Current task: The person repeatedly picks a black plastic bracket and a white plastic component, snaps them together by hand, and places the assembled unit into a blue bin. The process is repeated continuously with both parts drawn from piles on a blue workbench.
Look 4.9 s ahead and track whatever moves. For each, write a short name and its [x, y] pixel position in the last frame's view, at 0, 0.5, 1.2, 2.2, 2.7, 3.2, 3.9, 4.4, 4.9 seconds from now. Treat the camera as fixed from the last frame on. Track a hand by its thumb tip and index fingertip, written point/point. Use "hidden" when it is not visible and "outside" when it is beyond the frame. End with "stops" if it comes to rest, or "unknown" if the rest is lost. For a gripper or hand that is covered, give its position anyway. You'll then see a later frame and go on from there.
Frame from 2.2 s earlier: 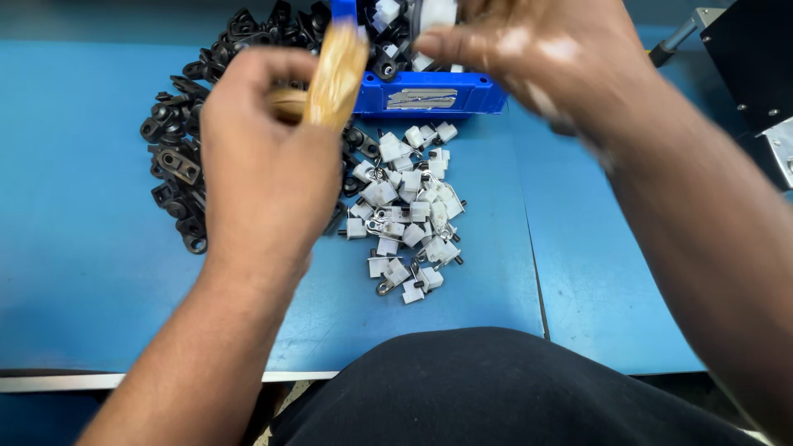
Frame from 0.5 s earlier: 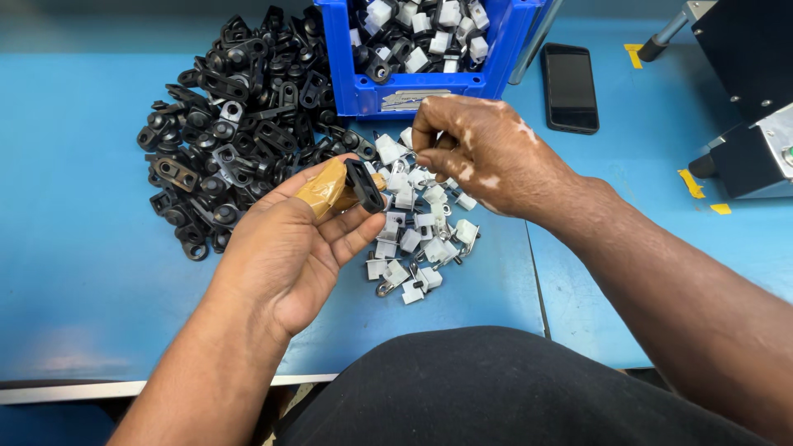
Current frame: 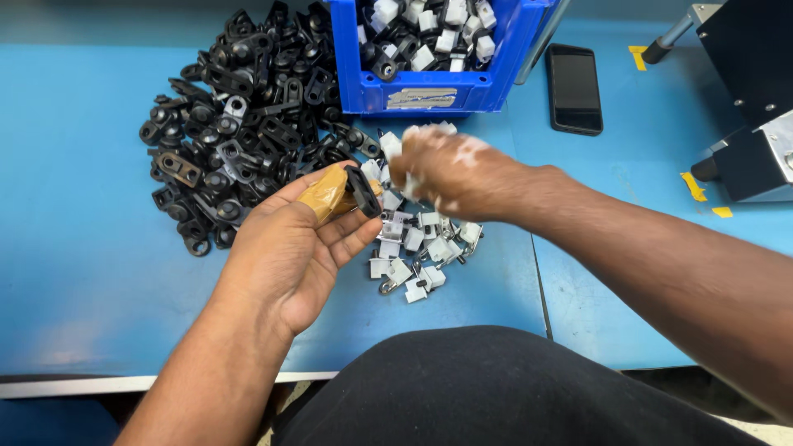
black plastic bracket: [363, 191] [351, 144] [393, 87] [416, 47] [419, 67] [421, 84] hidden hidden hidden
white plastic component with metal tab: hidden [386, 128] [416, 61] [487, 15] [534, 23] [450, 67] hidden hidden hidden
black plastic bracket: hidden hidden hidden hidden hidden hidden hidden [326, 128] [363, 137]
left hand: [334, 193]/[354, 168] [339, 156]/[367, 146] [387, 116]/[383, 55] [368, 71]/[378, 7] [430, 5]/outside [404, 59]/outside [288, 156]/[278, 127] [302, 166]/[308, 129] [338, 155]/[363, 128]
right hand: [418, 195]/[409, 190] [395, 146]/[387, 110] [423, 89]/[417, 67] [467, 78]/[489, 21] [470, 22]/[467, 19] [412, 89]/[469, 36] [463, 38]/[496, 19] [396, 156]/[392, 153] [402, 133]/[408, 100]

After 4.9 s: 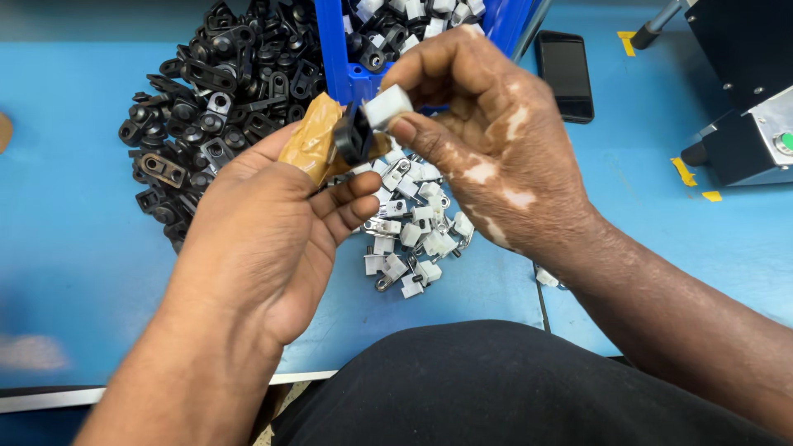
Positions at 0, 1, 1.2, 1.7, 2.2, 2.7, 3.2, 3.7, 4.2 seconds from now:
black plastic bracket: [353, 134] [423, 131] [412, 60] [438, 31] [433, 68] [429, 97] hidden hidden hidden
white plastic component with metal tab: [388, 107] [455, 20] [467, 4] [544, 8] [464, 84] [454, 119] hidden hidden hidden
white plastic component with metal tab: hidden hidden hidden hidden hidden hidden hidden [424, 129] [436, 98]
left hand: [327, 153]/[353, 125] [404, 65]/[409, 23] [381, 71]/[388, 11] [426, 27]/outside [436, 35]/outside [373, 171]/[391, 85] [326, 192]/[312, 171] [356, 173]/[345, 141] [386, 139]/[406, 114]
right hand: [392, 130]/[398, 96] [432, 90]/[461, 11] [458, 62]/outside [456, 30]/[480, 10] [412, 129]/[478, 45] [388, 166]/[450, 94] [396, 171]/[389, 146] [416, 139]/[418, 119] [427, 126]/[437, 82]

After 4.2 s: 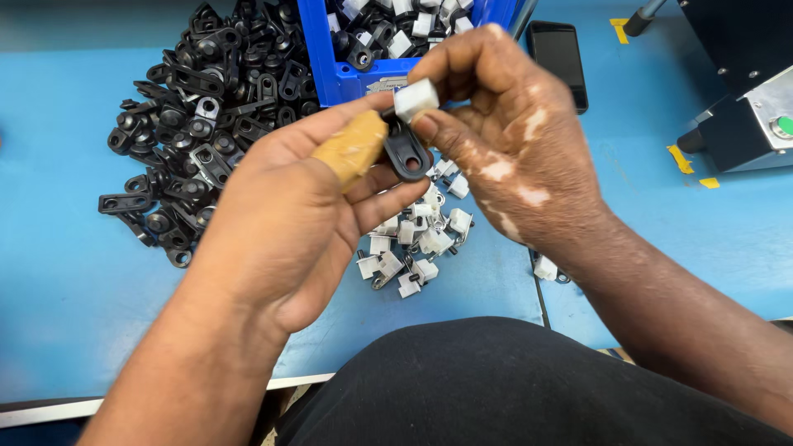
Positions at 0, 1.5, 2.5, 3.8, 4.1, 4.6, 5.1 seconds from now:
black plastic bracket: [405, 149] [416, 76] [423, 52] hidden hidden hidden hidden
white plastic component with metal tab: [415, 99] [496, 19] [466, 32] hidden hidden hidden hidden
black plastic bracket: hidden hidden hidden [330, 146] [387, 176] [384, 146] [385, 125]
white plastic component with metal tab: hidden hidden hidden [364, 133] [392, 125] [409, 108] [402, 88]
left hand: [367, 142]/[388, 116] [391, 54]/[384, 18] [391, 21]/outside [333, 153]/[322, 144] [355, 154]/[361, 123] [339, 143]/[361, 143] [336, 105]/[360, 91]
right hand: [407, 128]/[415, 83] [451, 81]/[497, 13] [446, 145]/[487, 61] [355, 146]/[363, 128] [386, 138]/[410, 115] [403, 122]/[403, 84] [412, 124]/[417, 89]

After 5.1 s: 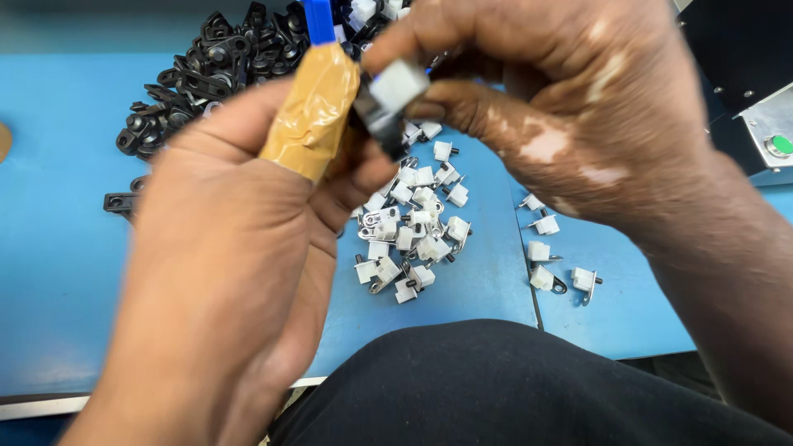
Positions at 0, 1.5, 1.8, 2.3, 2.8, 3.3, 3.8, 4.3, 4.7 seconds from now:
black plastic bracket: [382, 124] [425, 62] [410, 82] [434, 6] [412, 73] [462, 35] [407, 207] hidden hidden
white plastic component with metal tab: [398, 87] hidden hidden hidden [455, 53] [462, 101] [440, 230] hidden hidden
left hand: [332, 105]/[356, 90] [323, 49]/[359, 28] [351, 63]/[371, 9] [371, 60]/outside [393, 40]/outside [406, 133]/outside [400, 242]/[394, 193] [290, 166]/[298, 130] [283, 167]/[296, 149]
right hand: [409, 123]/[414, 87] [463, 24]/[474, 19] [477, 45]/[488, 32] [481, 45]/[491, 32] [425, 100]/[435, 25] [409, 164]/[481, 81] [404, 275]/[399, 212] [338, 224]/[343, 185] [365, 142]/[342, 121]

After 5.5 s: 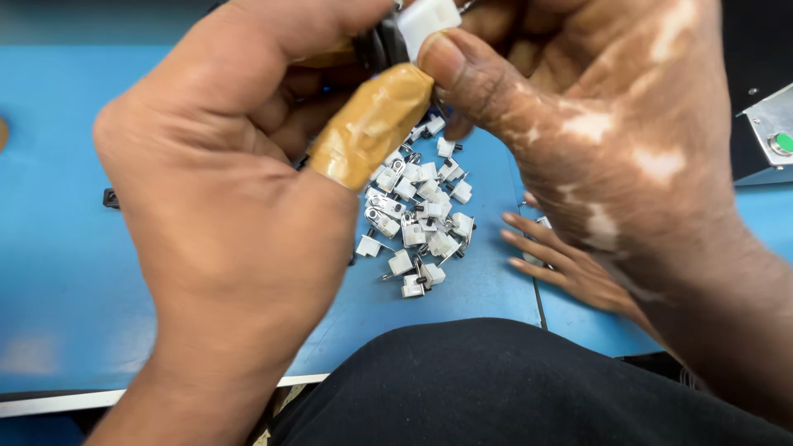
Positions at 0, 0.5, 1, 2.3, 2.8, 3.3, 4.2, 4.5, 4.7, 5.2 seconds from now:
black plastic bracket: [379, 45] [398, 68] [409, 50] [390, 101] hidden hidden hidden hidden hidden hidden
white plastic component with metal tab: [428, 21] [444, 21] [503, 26] [390, 147] hidden hidden hidden hidden hidden hidden
black plastic bracket: [340, 246] [340, 246] [340, 246] [340, 246] [340, 246] [321, 239] [338, 117] hidden hidden [407, 85]
white plastic component with metal tab: hidden hidden hidden hidden hidden [356, 154] [388, 112] [394, 26] [390, 59] [465, 19]
left hand: [393, 85]/[371, 16] [363, 102]/[360, 28] [391, 45]/outside [318, 189]/[321, 61] [310, 281]/[297, 243] [324, 257]/[341, 224] [341, 151]/[378, 129] [363, 117]/[327, 41] [349, 87]/[340, 28] [377, 56]/[368, 21]
right hand: [444, 73]/[450, 39] [447, 77]/[454, 19] [378, 132]/[408, 66] [364, 203]/[419, 131] [414, 111]/[417, 65] [367, 158]/[356, 148] [387, 128]/[385, 85] [405, 65]/[412, 14] [390, 97]/[406, 43] [433, 68]/[450, 49]

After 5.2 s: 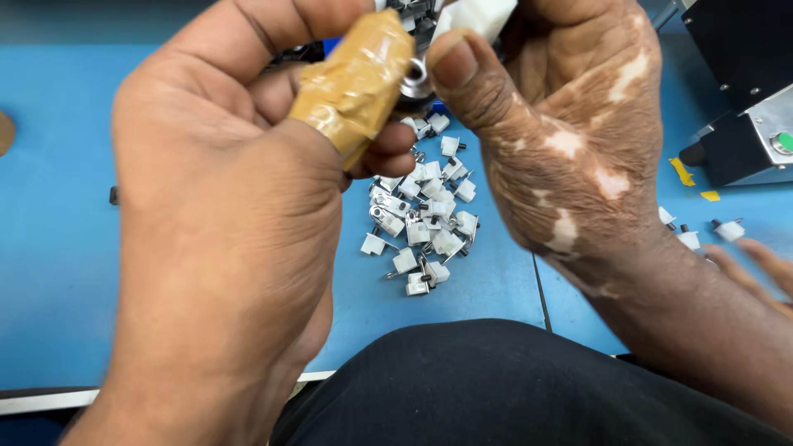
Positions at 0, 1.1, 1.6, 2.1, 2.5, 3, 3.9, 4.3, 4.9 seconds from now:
black plastic bracket: [415, 87] [394, 109] hidden hidden hidden hidden hidden hidden hidden
white plastic component with metal tab: [473, 17] [426, 126] hidden hidden hidden hidden hidden hidden hidden
black plastic bracket: hidden hidden hidden [351, 177] [347, 121] [354, 36] [425, 110] [446, 75] hidden
white plastic component with metal tab: hidden hidden hidden [369, 142] [384, 76] [390, 28] [478, 8] [524, 3] [491, 33]
left hand: [383, 55]/[373, 19] [379, 162]/[349, 84] [343, 177]/[325, 154] [315, 188]/[333, 159] [304, 102]/[332, 106] [352, 105]/[353, 67] [408, 64]/[416, 50] [412, 43]/outside [400, 33]/outside
right hand: [440, 68]/[457, 48] [375, 220]/[385, 158] [382, 151]/[374, 139] [374, 163]/[371, 130] [404, 100]/[393, 62] [398, 72]/[409, 60] [446, 71]/[450, 24] [466, 44]/[480, 6] [443, 81]/[467, 34]

